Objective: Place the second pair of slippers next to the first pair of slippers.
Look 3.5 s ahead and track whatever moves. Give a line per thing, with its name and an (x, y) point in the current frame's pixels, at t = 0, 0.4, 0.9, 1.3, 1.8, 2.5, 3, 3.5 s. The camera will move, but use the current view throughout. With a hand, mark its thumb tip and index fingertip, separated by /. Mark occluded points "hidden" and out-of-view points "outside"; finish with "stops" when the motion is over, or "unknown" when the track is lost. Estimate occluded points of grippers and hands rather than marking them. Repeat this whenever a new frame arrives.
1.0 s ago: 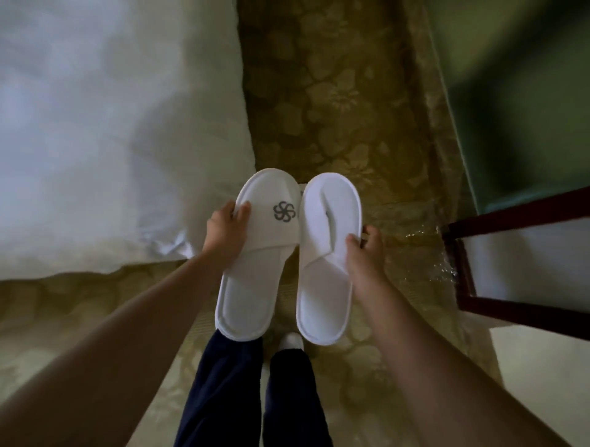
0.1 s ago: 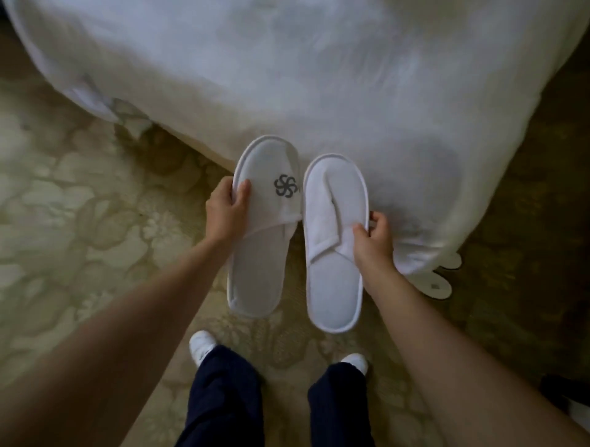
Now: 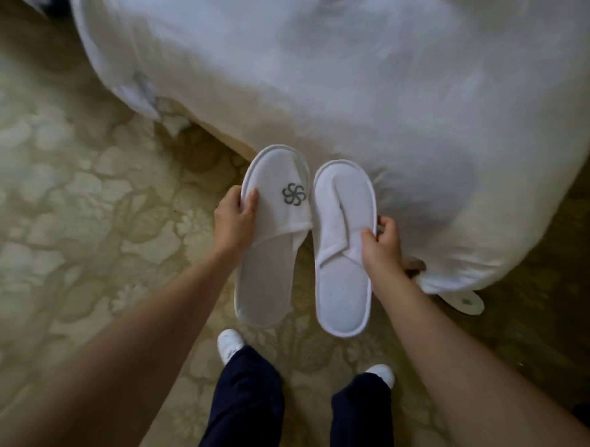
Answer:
white slipper with flower logo: (272, 234) (71, 248) outside outside outside (21, 9) (97, 43) (134, 84)
white slipper with folded upper: (344, 246) (163, 217) (76, 159) (36, 64) outside outside (126, 13) (154, 61)
left hand: (252, 188)/(254, 199) (47, 212)/(49, 217) outside outside outside outside (77, 40)/(77, 45) (119, 83)/(119, 87)
right hand: (365, 227)/(371, 218) (167, 189)/(177, 178) (69, 129)/(76, 121) (21, 37)/(29, 36) outside outside outside (153, 50)/(155, 47)

